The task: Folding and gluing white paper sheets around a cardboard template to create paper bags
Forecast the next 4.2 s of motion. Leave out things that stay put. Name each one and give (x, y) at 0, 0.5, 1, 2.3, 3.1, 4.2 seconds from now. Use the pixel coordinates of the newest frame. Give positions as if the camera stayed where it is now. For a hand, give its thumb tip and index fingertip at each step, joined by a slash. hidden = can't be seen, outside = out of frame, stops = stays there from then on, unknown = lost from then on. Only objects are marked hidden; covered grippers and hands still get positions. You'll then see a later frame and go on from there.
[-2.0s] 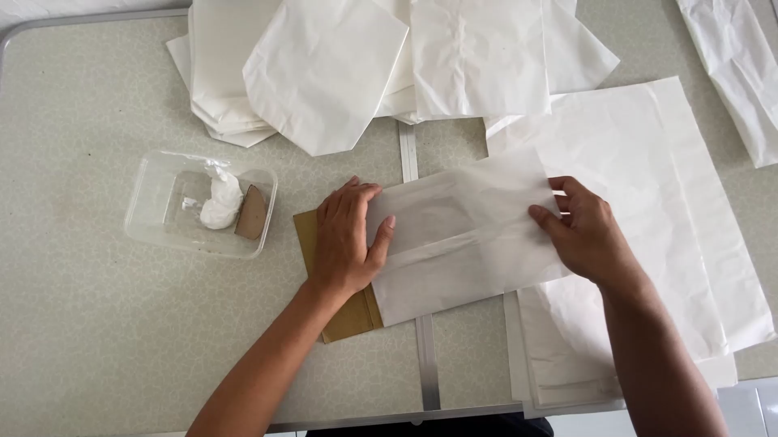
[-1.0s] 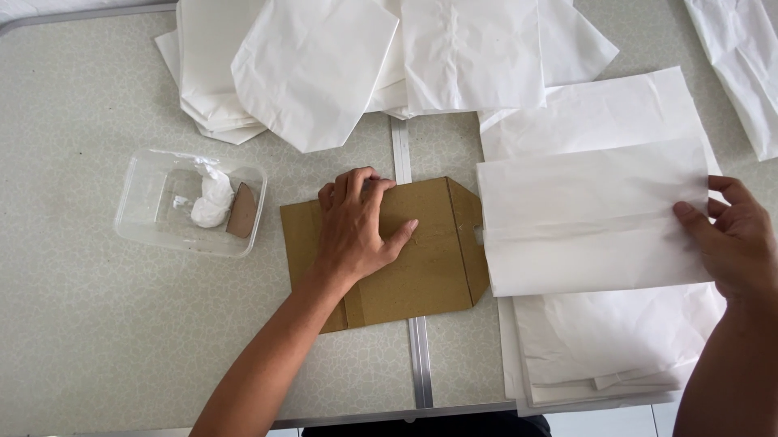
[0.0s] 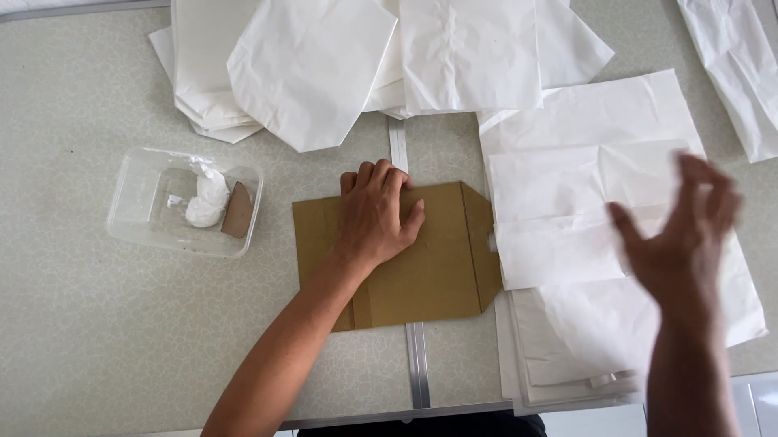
brown cardboard template: (396, 256) (401, 262) (402, 261) (399, 274) (402, 245) (398, 234)
left hand: (421, 202)/(405, 190) (424, 202)/(409, 198) (424, 196)/(404, 196) (381, 173)/(418, 177) (423, 216)/(385, 151) (519, 223)/(460, 228)
right hand: (607, 207)/(679, 155) (448, 234)/(458, 204) (433, 223)/(447, 210) (418, 219)/(423, 194) (506, 149)/(507, 119) (562, 167)/(570, 161)

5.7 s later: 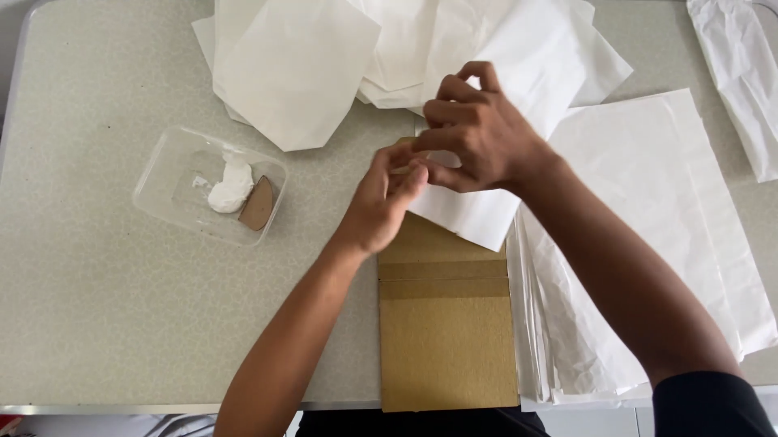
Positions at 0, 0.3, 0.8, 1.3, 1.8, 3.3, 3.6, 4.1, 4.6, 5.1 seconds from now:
white paper sleeve: (504, 127) (481, 131) (446, 99) (445, 107) (448, 105) (441, 104) (427, 113) (422, 117) (430, 110) (461, 153)
brown cardboard template: (445, 285) (445, 285) (439, 300) (439, 305) (444, 309) (468, 327) (467, 328) (464, 333) (467, 320) (472, 312)
left hand: (426, 171)/(418, 145) (426, 171)/(415, 144) (395, 151)/(382, 138) (429, 212)/(353, 145) (416, 207)/(379, 143) (391, 192)/(415, 205) (434, 215)/(421, 199) (411, 202)/(398, 186) (421, 218)/(403, 207) (455, 261)/(432, 243)
right hand: (411, 169)/(413, 148) (444, 174)/(444, 125) (418, 431)/(398, 405) (459, 322)/(493, 264) (452, 297)/(491, 239) (502, 307)/(526, 251) (502, 302)/(523, 251) (503, 301)/(515, 254) (503, 289)/(523, 244) (542, 244)/(523, 233)

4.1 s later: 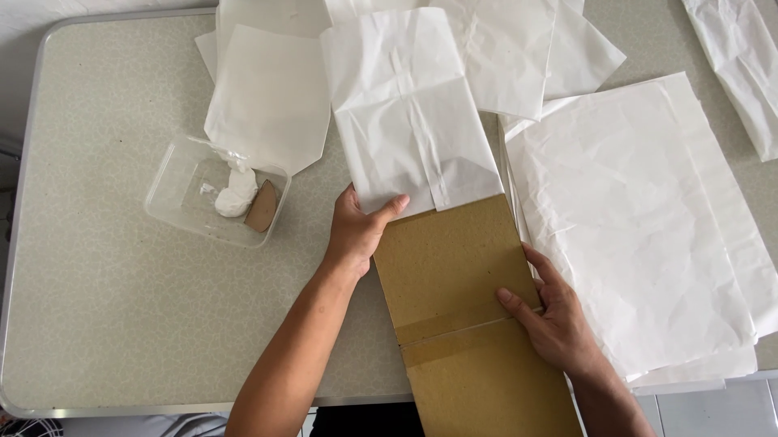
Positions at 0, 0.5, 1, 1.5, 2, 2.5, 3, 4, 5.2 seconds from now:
white paper sleeve: (411, 112) (418, 106) (452, 147) (510, 178) (549, 259) (535, 247) (495, 288) (460, 282) (440, 292)
brown cardboard template: (468, 325) (470, 311) (473, 302) (409, 321) (399, 288) (415, 146) (410, 148) (442, 141) (421, 158)
left hand: (408, 197)/(395, 183) (419, 213)/(401, 203) (453, 252)/(429, 235) (422, 263)/(436, 216) (435, 264)/(462, 244) (396, 151)/(325, 116) (381, 157)/(345, 131) (407, 207)/(365, 129) (408, 221)/(369, 156)
right hand: (504, 291)/(516, 245) (504, 280)/(523, 235) (540, 232)/(521, 223) (580, 210)/(607, 173) (521, 220)/(523, 164) (555, 175)/(546, 188) (511, 204)/(505, 206) (505, 182)/(493, 189) (473, 197)/(487, 166)

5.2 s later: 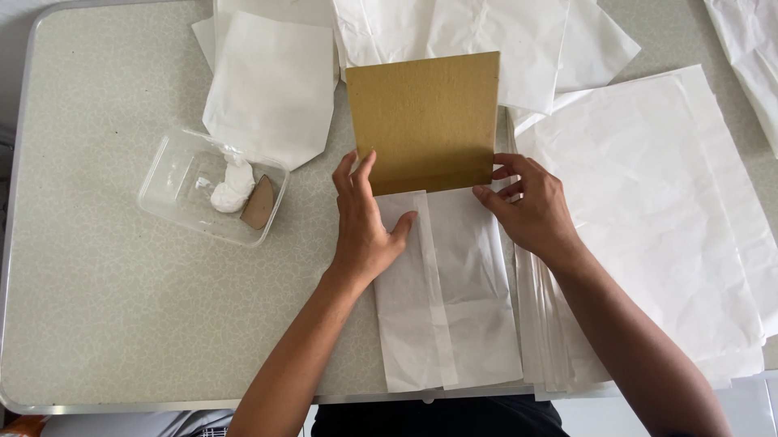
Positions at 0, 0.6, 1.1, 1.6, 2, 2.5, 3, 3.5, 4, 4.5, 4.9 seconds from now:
white paper sleeve: (445, 289) (440, 283) (440, 288) (443, 272) (464, 266) (468, 246) (460, 239) (452, 230) (450, 226) (442, 259) (436, 268)
brown cardboard template: (427, 152) (430, 153) (430, 153) (365, 168) (371, 178) (364, 176) (366, 172) (366, 172) (365, 161) (414, 161) (416, 152)
left hand: (413, 217)/(374, 150) (423, 279)/(420, 271) (424, 400)/(419, 303) (495, 424)/(445, 295) (521, 418)/(463, 294) (499, 383)/(458, 274) (488, 383)/(460, 280) (476, 352)/(443, 255) (478, 325)/(462, 262) (438, 297)/(432, 252) (419, 291)/(434, 251)
right hand: (479, 192)/(494, 160) (473, 247)/(473, 217) (459, 383)/(440, 329) (529, 323)/(564, 331) (533, 331)/(529, 293) (552, 291)/(532, 290) (489, 340)/(500, 262) (469, 343)/(477, 247) (437, 337)/(473, 232) (410, 366)/(450, 268) (467, 328)/(456, 294)

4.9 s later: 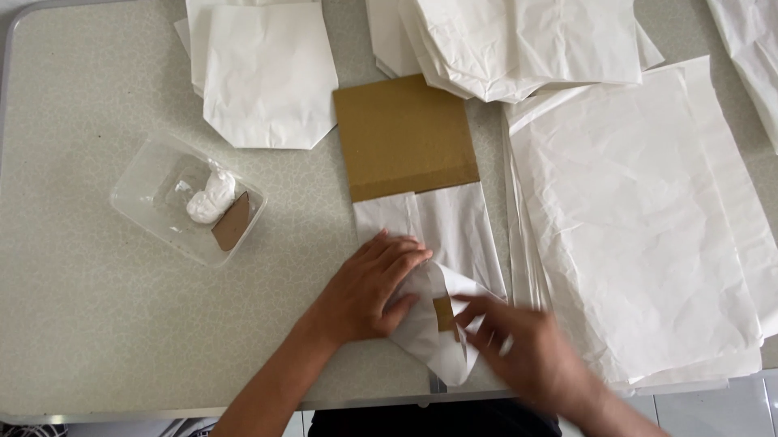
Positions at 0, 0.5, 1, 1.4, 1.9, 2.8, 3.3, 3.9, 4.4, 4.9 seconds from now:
white paper sleeve: (432, 273) (423, 268) (422, 267) (422, 266) (423, 265) (420, 260) stops
brown cardboard template: (410, 155) (406, 137) stops
left hand: (414, 296)/(429, 256) (406, 287)/(403, 266) (400, 283)/(421, 250) (422, 308)/(418, 246) (422, 301)/(417, 241) (414, 293)/(413, 281) (419, 298)/(418, 270) (424, 328)/(420, 266) (430, 350)/(417, 276) (438, 354)/(417, 271)
right hand: (463, 334)/(452, 300) (453, 284)/(454, 260) (450, 293)/(430, 260) (439, 319)/(436, 264) (426, 376)/(439, 331) (452, 369)/(431, 360) (446, 370)/(430, 361) (449, 331)/(432, 301) (439, 340)/(432, 297) (436, 353)/(430, 298)

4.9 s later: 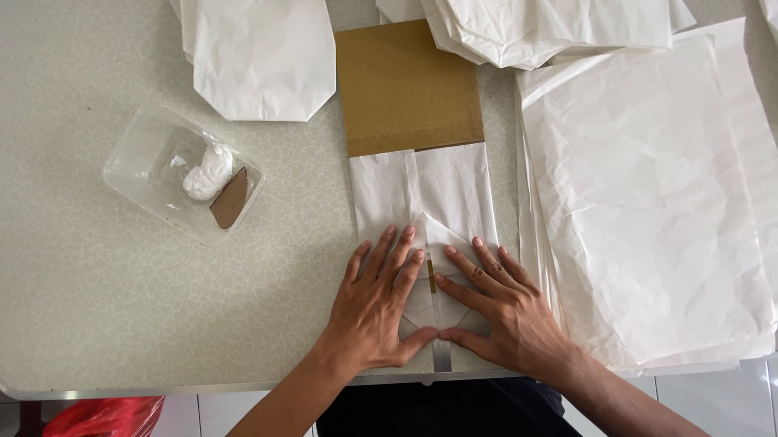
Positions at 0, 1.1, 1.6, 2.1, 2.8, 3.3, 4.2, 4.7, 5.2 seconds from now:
white paper sleeve: (424, 237) (422, 235) (439, 232) (437, 238) (437, 238) (437, 238) (437, 238) (437, 238) (442, 243)
clear plastic glue container: (184, 171) (184, 171) (179, 169) (254, 175) (334, 173) (354, 184) (330, 175) (315, 176) (315, 176)
small cardboard glue spreader: (229, 199) (229, 199) (229, 199) (290, 201) (344, 219) (333, 216) (346, 168) (389, 146) (524, 192)
left hand: (442, 333)/(421, 249) (439, 336)/(421, 231) (441, 327)/(443, 213) (279, 233)/(256, 213) (298, 191)/(264, 143) (308, 196)/(286, 155) (280, 192)/(254, 158) (259, 192)/(231, 177) (433, 285)/(436, 269)
right hand: (440, 332)/(435, 277) (400, 283)/(417, 227) (261, 177)/(256, 191) (319, 191)/(312, 199) (354, 226)/(353, 221) (334, 218)/(325, 228) (380, 176)/(366, 174) (403, 164)/(417, 131) (540, 207)/(553, 201)

